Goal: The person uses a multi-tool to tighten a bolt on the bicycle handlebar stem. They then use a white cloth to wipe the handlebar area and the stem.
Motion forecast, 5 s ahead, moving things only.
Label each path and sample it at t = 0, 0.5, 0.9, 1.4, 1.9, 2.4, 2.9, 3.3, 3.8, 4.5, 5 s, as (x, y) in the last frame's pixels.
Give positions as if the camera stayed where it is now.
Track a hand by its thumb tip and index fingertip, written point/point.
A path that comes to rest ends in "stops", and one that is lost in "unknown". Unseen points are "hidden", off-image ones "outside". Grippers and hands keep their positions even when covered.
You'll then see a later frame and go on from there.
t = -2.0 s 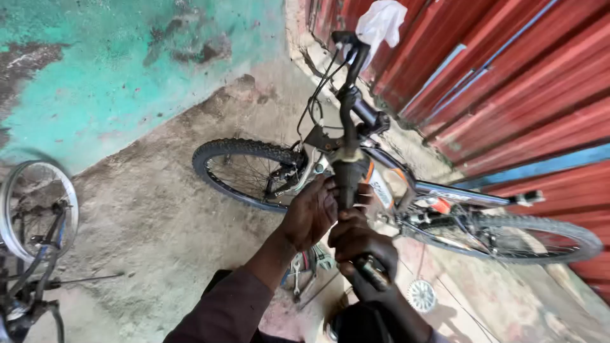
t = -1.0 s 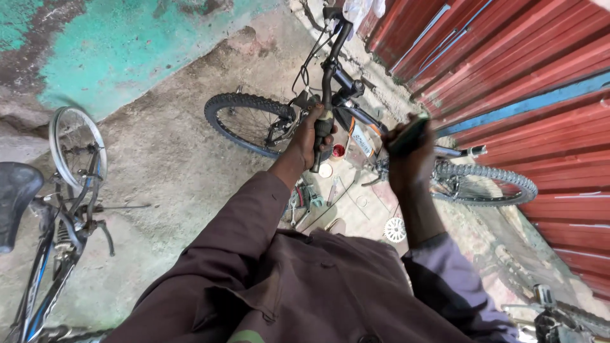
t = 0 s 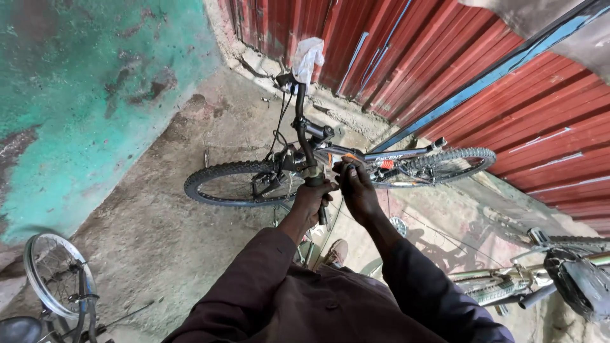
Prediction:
folding hex key multi-tool: (347, 178) (344, 182) (351, 183) (342, 198) (358, 194) (359, 177) (350, 168) (340, 160) (321, 150) (311, 150) (309, 154)
black and orange mountain bike: (343, 162) (348, 171) (352, 167) (352, 164) (346, 162) (342, 163) (337, 165) (329, 166) (326, 168) stops
left hand: (335, 184)/(330, 184) (336, 182)/(329, 183) (334, 183)/(328, 183) (333, 179)/(326, 182) (310, 168)/(316, 174) (318, 169)/(311, 172) (318, 170)/(313, 169) (308, 170)/(312, 167) (318, 165)/(308, 158) stops
right hand: (352, 169)/(343, 158) (351, 174)/(344, 171) (341, 184)/(341, 178) (341, 181)/(342, 184) (355, 178)/(353, 180) (360, 160)/(351, 161) (342, 149)/(336, 149) (332, 155)/(329, 145) (321, 160)/(310, 153) (312, 161)/(300, 151) (315, 161)/(295, 155)

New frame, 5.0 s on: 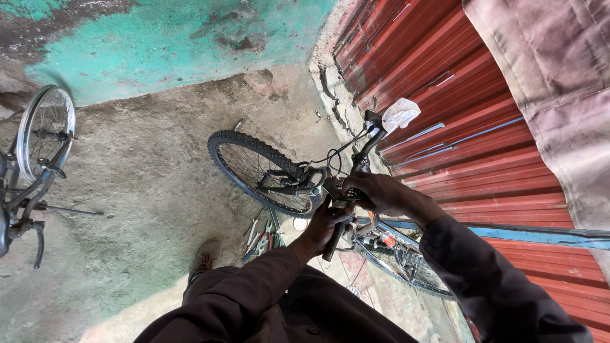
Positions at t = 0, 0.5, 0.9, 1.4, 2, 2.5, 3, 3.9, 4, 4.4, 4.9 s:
folding hex key multi-tool: (356, 194) (347, 194) (350, 191) (344, 191) (360, 201) (359, 212) (347, 216) (356, 242) (358, 243) (355, 235) (349, 236)
black and orange mountain bike: (356, 215) (356, 217) (355, 217) (356, 218) (373, 234) (375, 247) (373, 254) (381, 265) (384, 264) (380, 258) (383, 251)
left hand: (358, 207)/(348, 192) (359, 212)/(345, 194) (357, 211)/(345, 196) (343, 243)/(326, 236) (375, 216)/(359, 179) (363, 215)/(361, 197) (347, 226)/(355, 212) (351, 258)/(355, 248) (351, 268)/(353, 252) (356, 256)/(356, 226) (348, 248)/(343, 235)
right hand: (356, 204)/(344, 187) (353, 209)/(343, 195) (354, 218)/(355, 174) (357, 205)/(350, 194) (357, 217)/(356, 188) (359, 225)/(356, 208) (339, 222)/(341, 208) (370, 230)/(369, 216) (370, 237)/(374, 222) (353, 246)/(362, 225) (346, 252)/(352, 232)

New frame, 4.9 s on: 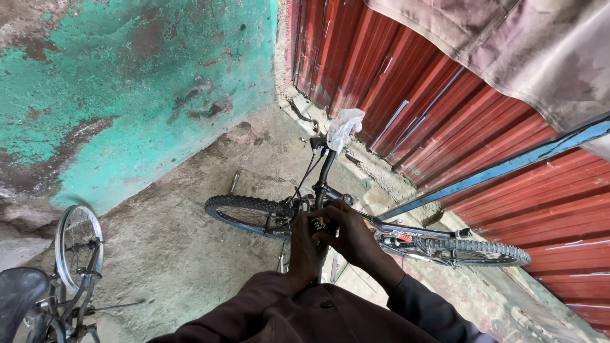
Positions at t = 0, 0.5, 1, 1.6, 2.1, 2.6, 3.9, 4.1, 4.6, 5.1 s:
folding hex key multi-tool: (318, 225) (311, 230) (316, 225) (295, 220) (295, 214) (310, 204) (334, 210) (333, 213) (338, 200) (368, 220)
black and orange mountain bike: (356, 228) (357, 228) (361, 227) (359, 226) (360, 227) (365, 226) (369, 228) (369, 227) (373, 222) (373, 222)
left hand: (326, 237)/(316, 227) (324, 231)/(319, 230) (331, 238)/(328, 232) (304, 208)/(307, 209) (303, 203)/(304, 214) (326, 210)/(322, 218) (343, 229)/(337, 226) (339, 231)/(333, 225) (333, 179)/(338, 190) (363, 235)/(361, 230)
right hand: (316, 238)/(315, 220) (329, 217)/(327, 209) (346, 225)/(342, 221) (340, 225)/(337, 221) (342, 224)/(339, 224) (330, 217)/(328, 217) (331, 235)/(326, 232) (331, 237)/(327, 236) (365, 212)/(354, 220) (382, 205)/(359, 197)

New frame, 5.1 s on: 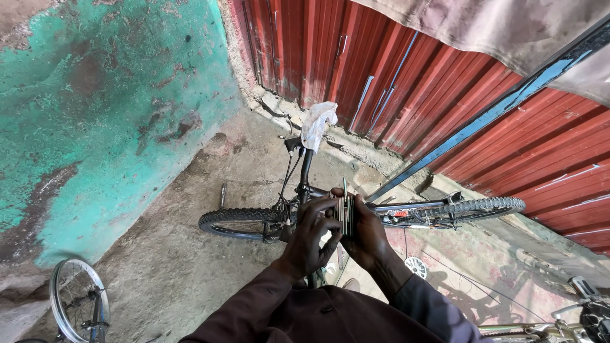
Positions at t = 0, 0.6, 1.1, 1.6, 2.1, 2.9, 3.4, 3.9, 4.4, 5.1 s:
folding hex key multi-tool: (345, 214) (341, 219) (345, 225) (344, 229) (345, 230) (345, 213) (351, 214) (353, 215) (352, 247) (353, 255)
left hand: (342, 232)/(339, 228) (324, 208)/(323, 207) (329, 196)/(330, 202) (337, 200)/(337, 200) (339, 207)/(338, 205) (342, 196)/(345, 194) (340, 204)/(335, 198) (338, 208)/(337, 207) (332, 204)/(332, 204) (308, 244)/(297, 250)
right hand: (357, 195)/(334, 191) (355, 197)/(335, 187) (342, 205)/(339, 204) (343, 203)/(341, 206) (344, 204)/(340, 207) (346, 215)/(353, 214) (344, 210)/(349, 207) (340, 212)/(342, 210) (350, 223)/(330, 217) (350, 230)/(349, 235)

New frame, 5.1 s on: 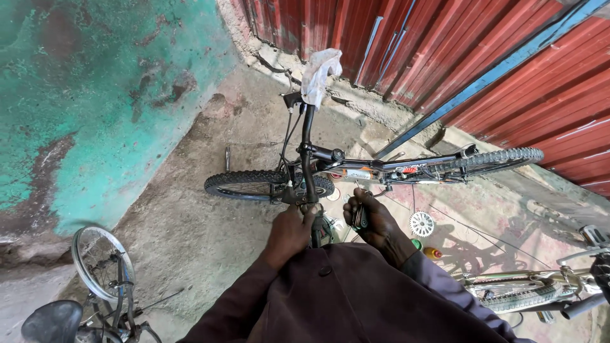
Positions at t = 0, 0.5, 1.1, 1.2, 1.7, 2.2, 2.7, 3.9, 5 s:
folding hex key multi-tool: (359, 216) (344, 204) (341, 195) (344, 195) (348, 201) (350, 198) (341, 205) (327, 194) (329, 201)
black and orange mountain bike: (358, 172) (364, 165) (379, 162) (380, 163) (389, 164) (394, 166) (390, 167) (372, 168) (363, 175)
left hand: (312, 207)/(301, 213) (314, 186)/(300, 185) (320, 191)/(314, 193) (320, 192)/(315, 194) (315, 189)/(325, 196) (320, 189)/(333, 201) (318, 194)/(328, 204) (316, 194)/(307, 194) (310, 196)/(306, 197)
right hand: (356, 191)/(355, 197) (335, 200)/(334, 195) (338, 203)/(331, 188) (341, 205)/(334, 190) (345, 211)/(336, 191) (347, 206)/(332, 188) (340, 213)/(326, 197) (330, 204)/(317, 194) (327, 213)/(323, 197)

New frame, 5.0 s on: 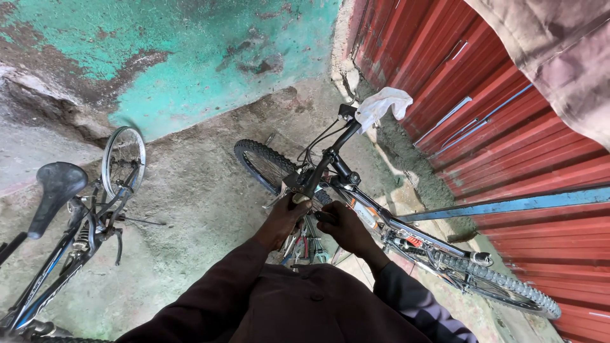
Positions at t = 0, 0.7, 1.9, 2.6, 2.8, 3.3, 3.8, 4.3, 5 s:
folding hex key multi-tool: (325, 217) (331, 216) (326, 217) (322, 222) (328, 224) (330, 227) (327, 218) (326, 220) (328, 230)
left hand: (311, 201)/(308, 201) (314, 208)/(304, 203) (312, 211)/(302, 208) stops
right hand: (316, 225)/(322, 211) (319, 219)/(331, 207) (320, 213)/(327, 217) (320, 214)/(321, 219) (324, 206)/(317, 219) (321, 204)/(316, 214) (318, 227)/(328, 214) (321, 226)/(323, 213) (324, 209)/(317, 224)

